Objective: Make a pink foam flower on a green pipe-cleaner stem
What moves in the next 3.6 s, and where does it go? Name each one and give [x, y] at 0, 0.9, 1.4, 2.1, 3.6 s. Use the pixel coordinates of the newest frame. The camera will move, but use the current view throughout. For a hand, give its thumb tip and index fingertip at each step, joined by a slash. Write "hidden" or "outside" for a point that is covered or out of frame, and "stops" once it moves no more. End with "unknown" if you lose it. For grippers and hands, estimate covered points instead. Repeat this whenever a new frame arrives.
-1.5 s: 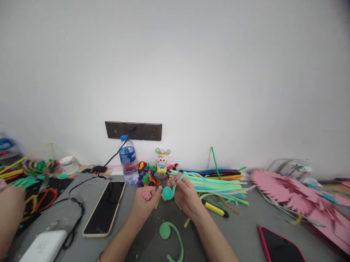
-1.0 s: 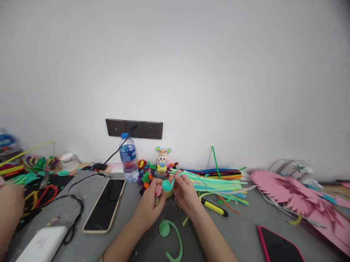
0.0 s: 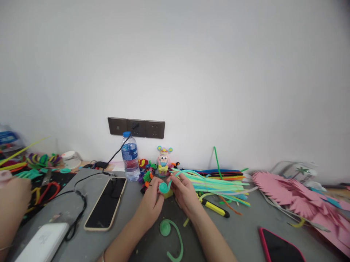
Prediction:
pink foam flower: [159, 189] [161, 189] [162, 185] [150, 182] [156, 182]
teal-green coiled pipe-cleaner stem: [164, 188] [166, 181] [174, 175] [172, 178] [169, 180]
left hand: [161, 193]/[166, 190] [168, 189]/[168, 188] [161, 179]/[168, 183] [154, 176]/[154, 174] [163, 183]/[161, 185]
right hand: [172, 176]/[172, 177] [175, 174]/[176, 177] [184, 170]/[184, 173] [180, 173]/[182, 174] [178, 173]/[179, 175]

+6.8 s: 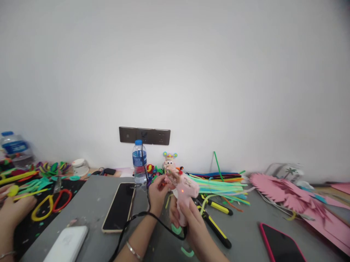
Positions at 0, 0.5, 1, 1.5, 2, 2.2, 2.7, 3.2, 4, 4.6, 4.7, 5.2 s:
pink hot glue gun: [184, 188] [191, 194] [189, 194] [192, 193] [190, 194] [189, 194] [190, 193] [191, 194] [189, 194] [188, 195] [189, 195] [193, 193]
left hand: [171, 181]/[170, 178] [166, 179]/[167, 176] [165, 179]/[166, 175] [165, 179]/[166, 175] [164, 179]/[165, 175] [164, 180]/[165, 175] stops
right hand: [180, 201]/[175, 208] [190, 199]/[179, 205] [188, 200]/[181, 210] [190, 199]/[182, 207] [187, 200]/[183, 211] [186, 201]/[182, 212] [186, 200]/[186, 214] [186, 199]/[188, 216] [183, 202]/[186, 217] [183, 203]/[185, 216] [183, 203]/[185, 217] [189, 200]/[186, 214]

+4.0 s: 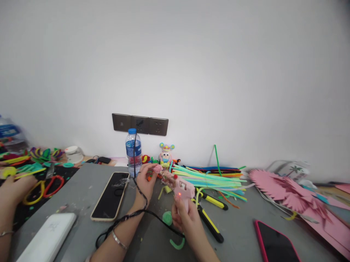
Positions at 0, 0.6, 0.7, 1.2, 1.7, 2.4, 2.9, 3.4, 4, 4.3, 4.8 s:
right hand: [175, 196]/[177, 210] [174, 196]/[176, 209] [175, 196]/[176, 209] [181, 194]/[177, 207] [184, 193]/[183, 184] [186, 188]/[189, 177] [189, 189]/[186, 183] [184, 193]/[184, 181] [184, 191]/[183, 190] [187, 191]/[185, 190] [185, 191]/[184, 184]

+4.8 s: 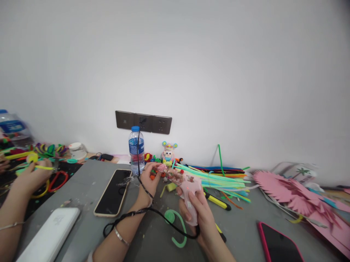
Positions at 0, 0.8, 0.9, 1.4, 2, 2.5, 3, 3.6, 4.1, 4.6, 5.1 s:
pink foam flower: [161, 168] [161, 168] [161, 168] [162, 168] [162, 169] [163, 170] [163, 170] [162, 168] [168, 171] [170, 172] [164, 168]
pink hot glue gun: [189, 185] [189, 185] [190, 185] [192, 184] [189, 186] [190, 186] [192, 185] [192, 184] [171, 218] [52, 203] [69, 195]
left hand: [160, 169]/[162, 165] [161, 169]/[162, 166] [161, 169]/[162, 166] [161, 169]/[162, 166] [161, 170]/[163, 166] [161, 170]/[163, 167] [161, 170]/[163, 167] [161, 169]/[163, 166] [169, 174]/[168, 171] [170, 177]/[170, 173] [164, 172]/[164, 168]
right hand: [189, 190]/[187, 182] [190, 190]/[188, 180] [191, 190]/[189, 181] [191, 189]/[190, 181] [188, 191]/[186, 181] [189, 191]/[188, 180] [190, 190]/[188, 179] [189, 191]/[186, 181] [176, 242]/[165, 200] [61, 222]/[58, 185] [70, 201]/[80, 172]

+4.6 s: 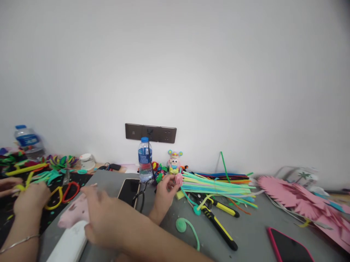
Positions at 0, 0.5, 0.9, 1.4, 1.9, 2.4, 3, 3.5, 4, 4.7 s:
pink foam flower: [179, 180] [173, 176] [171, 174] [175, 177] [175, 178] [175, 180] [179, 182] [185, 188] [185, 188] [188, 191]
teal-green coiled pipe-cleaner stem: [196, 210] [196, 210] [196, 210] [196, 210] [208, 200] [204, 182] [200, 181] [195, 182] [196, 185] [200, 190]
pink hot glue gun: [78, 210] [84, 205] [99, 202] [99, 202] [99, 202] [99, 202] [99, 202] [99, 202] [99, 202] hidden
left hand: [179, 184]/[179, 180] [174, 179]/[173, 176] [174, 178]/[172, 175] [177, 181]/[175, 178] [176, 182]/[175, 177] [178, 182]/[176, 179] [181, 185]/[178, 186] [191, 193]/[189, 190] [191, 193]/[190, 192] [193, 198]/[193, 196]
right hand: [88, 228]/[83, 193] [86, 211]/[94, 182] [128, 222]/[125, 219] [200, 207]/[195, 202] [200, 196]/[202, 198] [200, 180]/[200, 188] [200, 183]/[198, 184] [194, 184]/[194, 187] [194, 185]/[195, 189] [195, 198]/[189, 189]

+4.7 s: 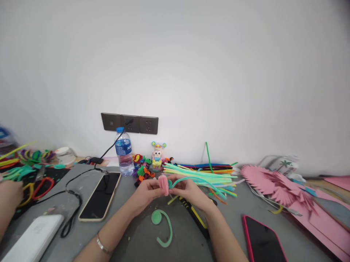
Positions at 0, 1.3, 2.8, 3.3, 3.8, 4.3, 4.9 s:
pink foam flower: [164, 184] [164, 188] [160, 181] [159, 182] [159, 180] [153, 172] [155, 174]
teal-green coiled pipe-cleaner stem: [170, 184] [171, 185] [166, 181] [164, 183] [165, 181] [154, 166] [159, 170]
left hand: [167, 191]/[168, 189] [169, 195]/[169, 194] [165, 185]/[163, 180] [164, 184]/[162, 180] [162, 182]/[161, 178] [156, 175]/[154, 171] [156, 178]/[156, 172]
right hand: [169, 191]/[166, 182] [169, 189]/[168, 186] [174, 178]/[177, 178] [171, 179]/[173, 180] [172, 177]/[174, 178] [177, 176]/[173, 187] [178, 172]/[176, 172]

